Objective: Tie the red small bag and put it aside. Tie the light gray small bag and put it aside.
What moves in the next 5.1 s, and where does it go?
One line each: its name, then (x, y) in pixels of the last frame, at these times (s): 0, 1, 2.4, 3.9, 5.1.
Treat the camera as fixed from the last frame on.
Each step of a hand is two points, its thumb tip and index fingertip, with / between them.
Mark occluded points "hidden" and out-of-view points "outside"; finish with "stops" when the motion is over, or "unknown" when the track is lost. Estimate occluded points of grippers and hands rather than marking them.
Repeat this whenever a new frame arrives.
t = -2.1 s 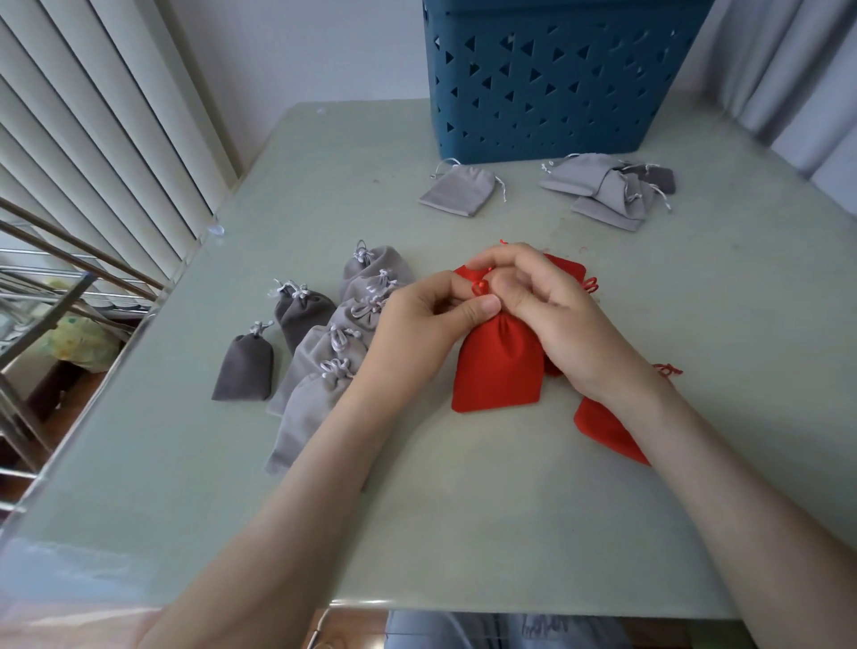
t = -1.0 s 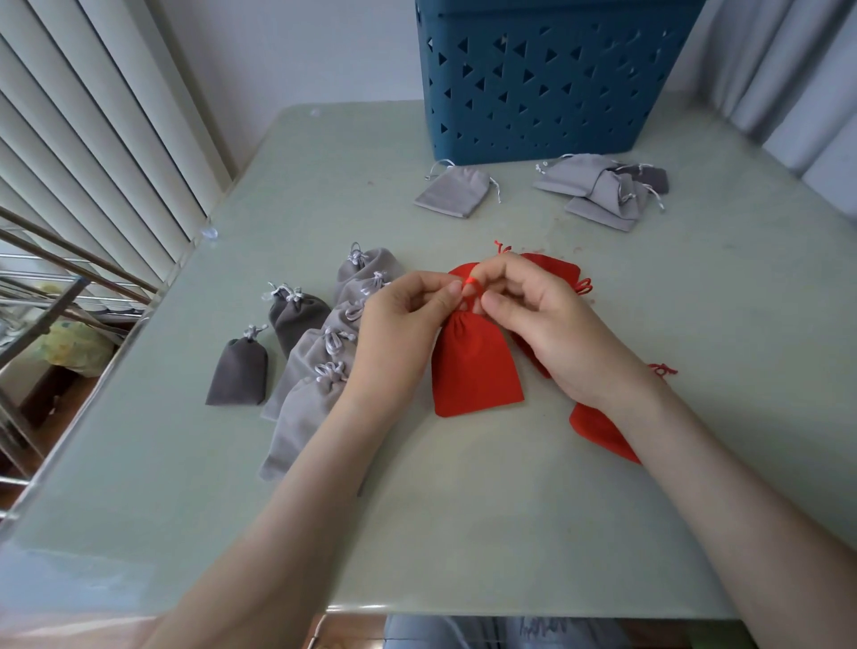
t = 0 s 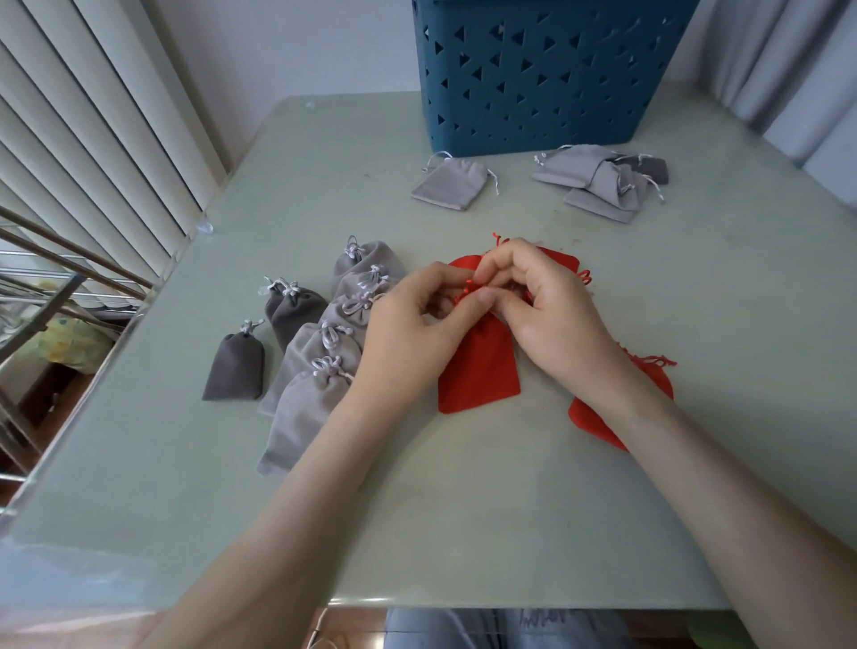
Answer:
red drawstring pouch: (479, 364) (497, 364) (525, 365) (530, 349) (500, 382)
left hand: (488, 290)/(485, 282) (478, 287)/(488, 287) (483, 307)/(485, 307) (474, 286)/(469, 285) (416, 208)/(420, 201)
right hand: (473, 289)/(475, 280) (490, 283)/(494, 281) (485, 299)/(488, 314) (486, 279)/(491, 287) (483, 195)/(488, 185)

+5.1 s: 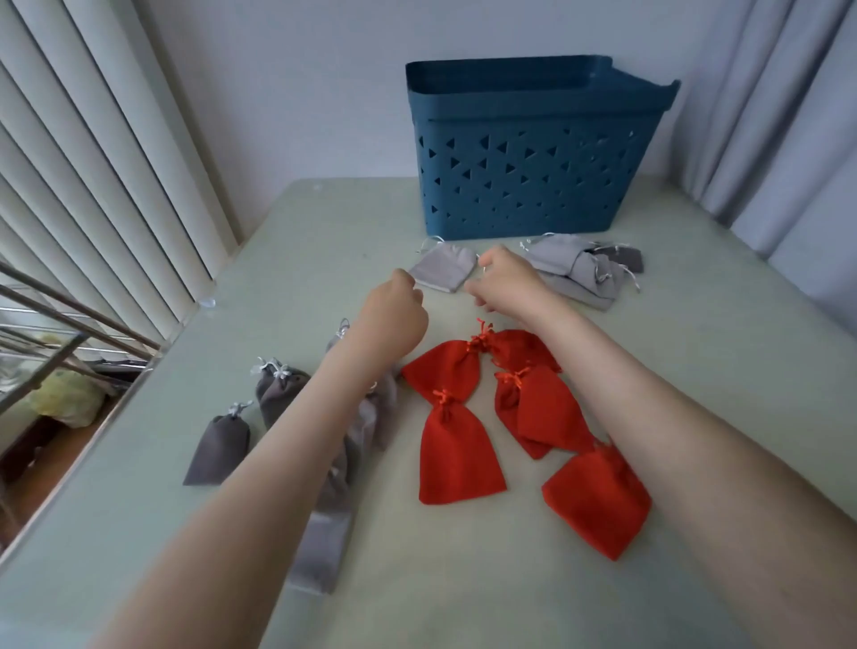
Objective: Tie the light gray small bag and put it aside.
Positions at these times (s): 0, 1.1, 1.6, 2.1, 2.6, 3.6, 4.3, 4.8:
light gray drawstring pouch: (443, 268) (481, 376) (487, 401) (496, 439) (502, 456) (508, 449) (482, 444) (507, 439)
left hand: (405, 296)/(409, 289) (453, 341)/(463, 337) (444, 336)/(478, 339) (443, 345)/(459, 373) (518, 376)/(495, 410) (479, 362)/(476, 400) (468, 357)/(476, 360) (473, 366)/(474, 367)
right hand: (469, 283)/(474, 272) (503, 369)/(480, 354) (516, 342)/(486, 340) (526, 342)/(511, 353) (477, 387)/(485, 393) (496, 354)/(498, 343) (480, 378)/(472, 382) (498, 355)/(499, 380)

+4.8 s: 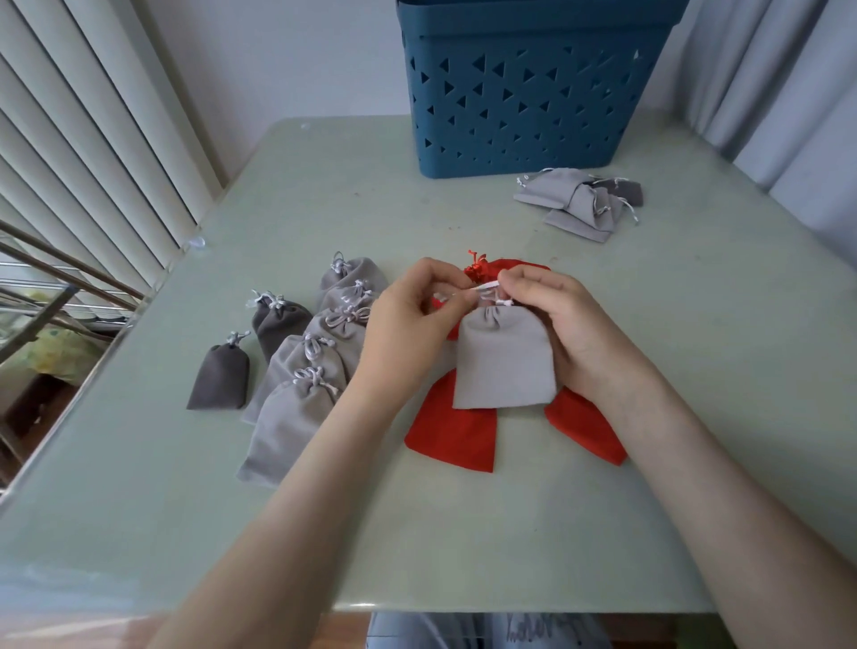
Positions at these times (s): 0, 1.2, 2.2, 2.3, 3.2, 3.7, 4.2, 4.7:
light gray drawstring pouch: (503, 357) (500, 323) (494, 354) (501, 360) (507, 357) (517, 368) (479, 354) (476, 365)
left hand: (470, 289)/(471, 288) (439, 267)/(454, 299) (481, 282)/(504, 254) (485, 285)/(492, 244) (485, 278)/(485, 328) (504, 310)/(509, 334) (472, 283)/(501, 285) (468, 290)/(476, 296)
right hand: (494, 277)/(496, 300) (506, 271)/(518, 238) (484, 314)/(487, 331) (488, 320)/(495, 338) (475, 303)/(495, 299) (490, 276)/(489, 290) (480, 294)/(474, 317) (503, 274)/(528, 315)

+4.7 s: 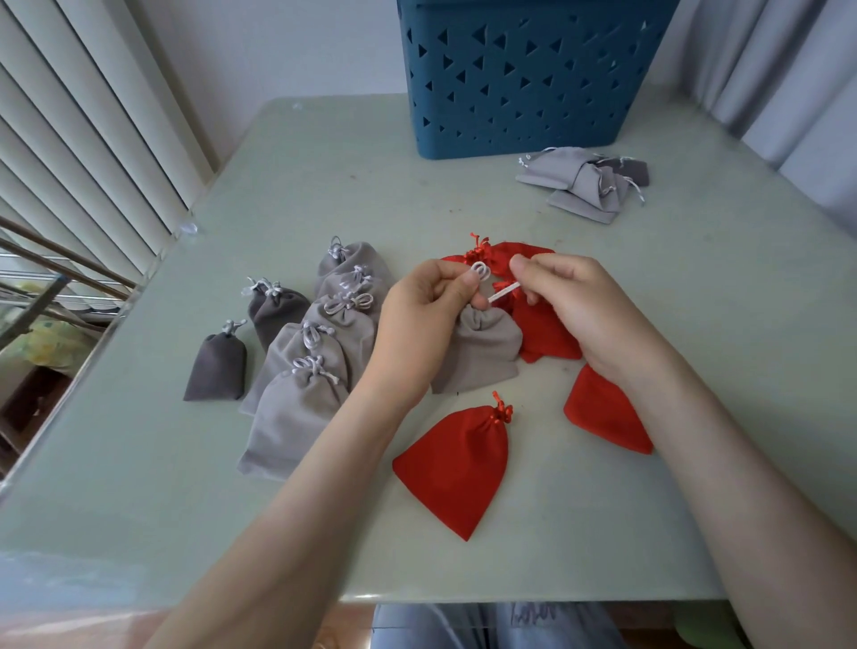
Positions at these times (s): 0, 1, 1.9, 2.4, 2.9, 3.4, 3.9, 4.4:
light gray drawstring pouch: (481, 351) (484, 362) (484, 357) (480, 356) (482, 358) (480, 360) (503, 351) (492, 366)
left hand: (472, 273)/(480, 279) (481, 284)/(491, 292) (472, 272)/(486, 281) (473, 272)/(488, 281) (476, 262)/(486, 291) (466, 265)/(479, 281) (486, 270)/(501, 279) (481, 284)/(488, 291)
right hand: (508, 256)/(534, 298) (485, 293)/(508, 253) (482, 280)/(484, 296) (467, 296)/(471, 306) (476, 294)/(491, 308) (469, 298)/(469, 305) (499, 286)/(491, 295) (483, 302)/(481, 309)

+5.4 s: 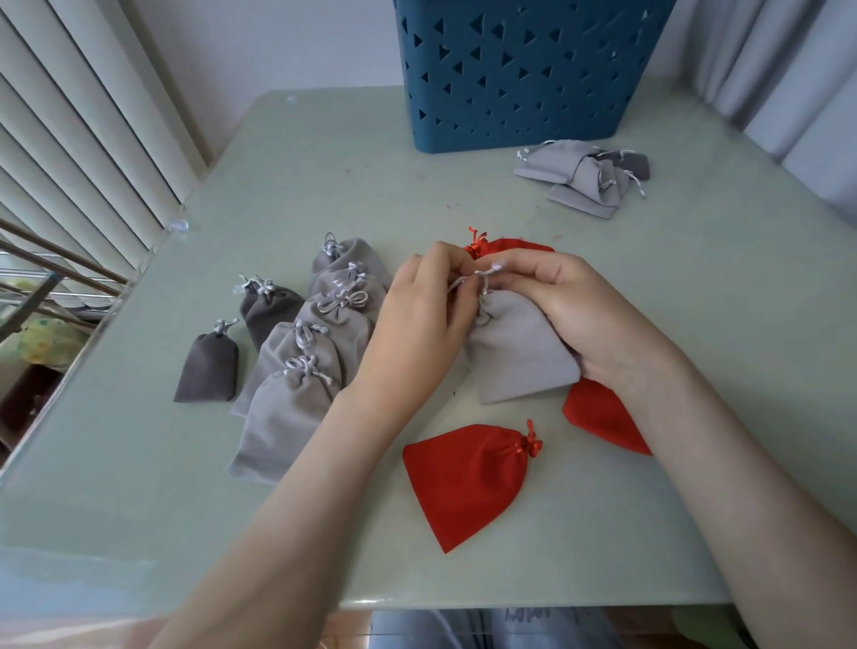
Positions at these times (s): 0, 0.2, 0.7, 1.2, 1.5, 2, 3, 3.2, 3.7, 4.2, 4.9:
red drawstring pouch: (466, 479) (466, 479) (466, 479) (466, 479) (466, 479) (476, 482) (428, 392) stops
light gray drawstring pouch: (517, 348) (522, 348) (481, 337) (497, 329) (504, 332) (518, 344) (532, 352) stops
light gray drawstring pouch: (552, 162) (552, 162) (552, 162) (552, 162) (552, 162) (552, 162) (550, 162) (546, 153) (491, 252) (488, 334) (484, 327)
left hand: (470, 278)/(465, 275) (472, 273)/(467, 271) (465, 269)/(443, 254) (450, 263)/(441, 286) (467, 272)/(455, 306) (491, 418)/(466, 417) (509, 198)/(503, 204) (517, 178)/(501, 212) (482, 199)/(500, 215) (491, 264)/(507, 279) (411, 229)/(436, 246)
right hand: (487, 281)/(466, 274) (483, 281)/(470, 275) (479, 272)/(478, 283) (500, 260)/(498, 267) (516, 264)/(502, 275) (502, 301)/(506, 271) (558, 175)/(561, 160) (569, 151)/(562, 156) (544, 252)/(542, 260) (518, 235)/(495, 261) (526, 230)/(497, 261)

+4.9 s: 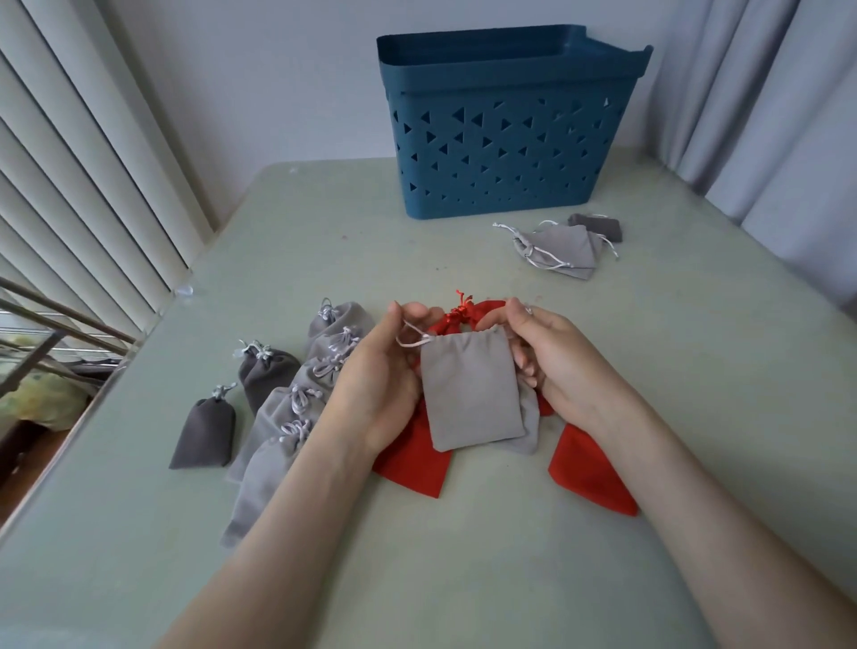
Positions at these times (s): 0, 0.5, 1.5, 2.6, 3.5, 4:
light gray drawstring pouch: (471, 388) (470, 371) (487, 408) (505, 416) (481, 393) (487, 360)
left hand: (400, 299)/(424, 316) (337, 286)/(368, 310) (465, 326)/(479, 384) (445, 320)/(456, 326) (434, 312)/(433, 331) (416, 303)/(417, 319)
right hand: (506, 298)/(481, 327) (531, 290)/(522, 291) (478, 308)/(460, 324) (466, 346)/(455, 318) (497, 304)/(487, 317) (537, 269)/(535, 278)

